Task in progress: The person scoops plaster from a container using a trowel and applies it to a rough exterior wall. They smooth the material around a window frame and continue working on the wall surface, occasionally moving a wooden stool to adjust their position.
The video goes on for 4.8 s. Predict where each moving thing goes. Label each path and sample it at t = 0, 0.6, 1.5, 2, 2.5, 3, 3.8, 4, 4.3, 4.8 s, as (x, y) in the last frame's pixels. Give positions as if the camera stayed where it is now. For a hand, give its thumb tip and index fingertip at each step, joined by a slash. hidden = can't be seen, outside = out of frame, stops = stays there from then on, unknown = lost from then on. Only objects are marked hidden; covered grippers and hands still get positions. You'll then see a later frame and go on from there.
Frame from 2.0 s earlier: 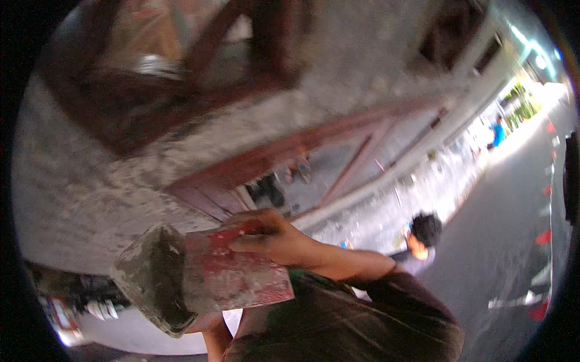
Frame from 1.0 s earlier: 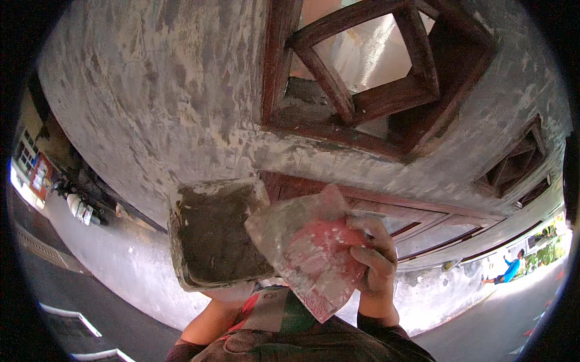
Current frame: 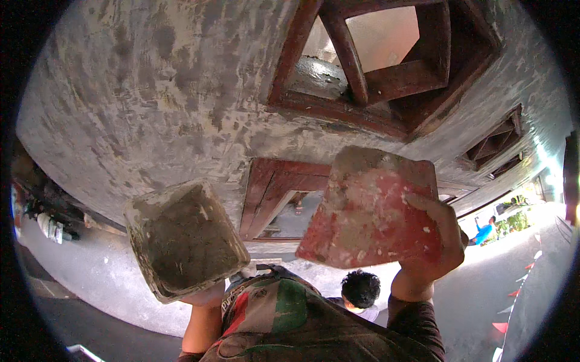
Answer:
square plaster container: (185, 241) (156, 239) hidden hidden hidden hidden hidden hidden hidden hidden
flat red plastering trowel: (373, 210) (269, 108) (391, 224) (328, 225) (311, 265) (356, 211) (312, 182) (295, 182) (279, 177) (324, 207)
left hand: (157, 282)/(167, 237) (142, 280)/(143, 239) unknown
right hand: (401, 214)/(412, 202) (287, 116)/(314, 89) (430, 191)/(432, 173) (362, 265)/(363, 222) (348, 271)/(322, 235) (369, 241)/(377, 210) (295, 193)/(340, 153) (278, 199)/(311, 156) (254, 208)/(298, 156) (314, 230)/(352, 190)

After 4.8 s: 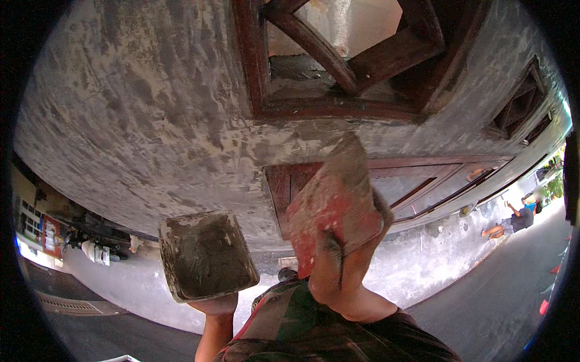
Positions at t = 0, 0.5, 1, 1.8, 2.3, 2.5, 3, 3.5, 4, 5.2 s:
square plaster container: hidden hidden hidden (205, 256) (203, 254) (199, 255) (208, 253) (205, 254) hidden (238, 248)
flat red plastering trowel: (333, 206) (285, 162) (340, 212) (277, 192) (300, 172) (262, 164) (341, 183) (345, 184) (312, 176) (325, 214)
right hand: (326, 231)/(362, 185) (249, 209)/(295, 158) (314, 251)/(348, 198) (268, 243)/(287, 181) (268, 198)/(314, 152) (230, 213)/(268, 163) (311, 215)/(359, 170) (317, 220)/(353, 176) (294, 219)/(326, 170) (348, 252)/(346, 235)

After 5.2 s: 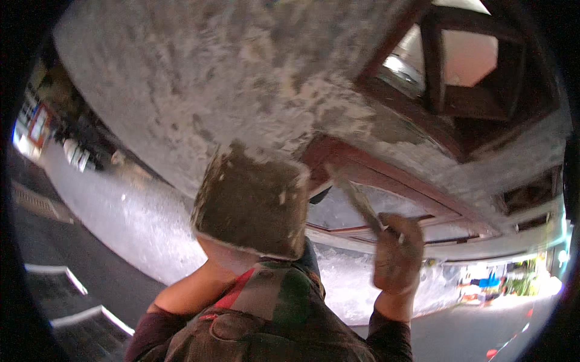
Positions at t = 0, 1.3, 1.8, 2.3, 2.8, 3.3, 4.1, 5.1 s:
square plaster container: (252, 201) (185, 205) (178, 205) (163, 202) (167, 206) (152, 209) (128, 184) (142, 170)
flat red plastering trowel: (358, 201) (243, 236) (256, 239) (260, 208) (243, 207) (236, 181) (387, 226) (405, 179)
left hand: (207, 200)/(248, 169) (161, 223)/(177, 194) (152, 217)/(169, 189) (139, 223)/(157, 189) (141, 235)/(155, 195) (129, 243)/(138, 203) (112, 217)/(127, 169) (117, 201)/(137, 152)
right hand: (363, 245)/(370, 227) (246, 212)/(238, 185) (251, 212)/(245, 195) (264, 175)/(261, 159) (233, 177)/(245, 154) (227, 156)/(237, 148) (378, 240)/(389, 225) (390, 170)/(400, 160)

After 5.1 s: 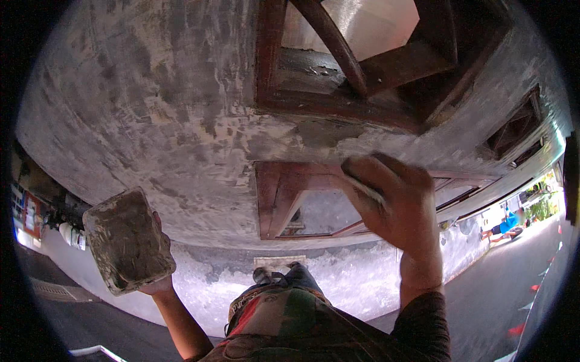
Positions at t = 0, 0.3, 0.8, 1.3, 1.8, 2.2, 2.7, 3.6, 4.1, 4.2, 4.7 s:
square plaster container: (128, 241) (132, 239) (137, 239) (139, 241) (179, 249) (212, 246) (214, 249) (215, 250) (190, 246) (190, 247) (180, 253)
flat red plastering trowel: (361, 185) (388, 142) (381, 143) (405, 144) (341, 238) (293, 247) (284, 259) (334, 228) (354, 207) (355, 205) (292, 139)
left hand: (115, 273)/(120, 226) (128, 279)/(126, 227) (125, 268)/(133, 224) (127, 264)/(140, 226) (158, 269)/(179, 237) (164, 270)/(187, 236) (170, 269)/(194, 237) (178, 276)/(195, 246) (155, 270)/(175, 239) (154, 268)/(173, 237) (147, 276)/(155, 237)
right hand: (341, 181)/(349, 166) (409, 156)/(418, 142) (405, 152)/(415, 129) (422, 151)/(434, 135) (358, 245)/(359, 228) (302, 249)/(287, 222) (284, 255)/(264, 230) (350, 223)/(350, 198) (366, 227)/(379, 198) (357, 224)/(376, 195) (228, 181)/(286, 146)

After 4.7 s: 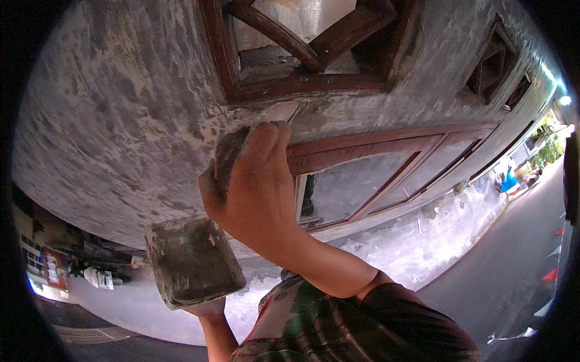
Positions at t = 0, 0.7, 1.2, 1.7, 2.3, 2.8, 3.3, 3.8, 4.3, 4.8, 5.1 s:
flat red plastering trowel: (258, 127) (325, 181) (354, 146) (365, 144) (360, 146) (290, 129) (310, 129) (384, 113) (349, 126) (396, 121) (393, 110)
left hand: (167, 289)/(168, 253) (166, 285)/(172, 256) (174, 277)/(183, 250) (171, 279)/(184, 248) (175, 285)/(190, 253) unknown
right hand: (213, 177)/(254, 134) (332, 202)/(328, 173) (369, 161)/(377, 142) (372, 165)/(378, 145) (371, 162)/(378, 148) (332, 162)/(313, 134) (367, 148)/(349, 127) (406, 127)/(398, 105) (392, 129)/(380, 107) (420, 129)/(424, 110) (427, 118)/(429, 98)

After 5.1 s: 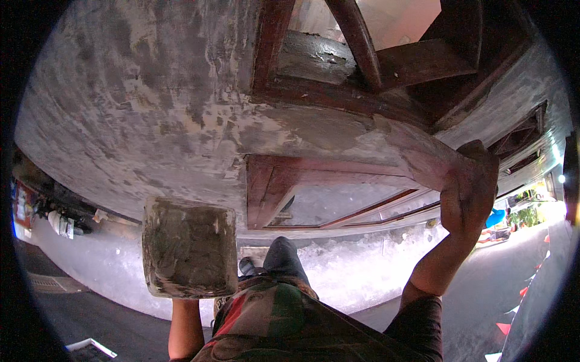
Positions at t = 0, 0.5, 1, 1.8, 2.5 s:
flat red plastering trowel: (424, 156) (418, 147) (407, 146) (372, 194) (265, 258)
right hand: (454, 176)/(464, 160) (452, 163)/(461, 143) (433, 154)/(435, 127) (392, 210)/(410, 175) (284, 281)/(277, 285)

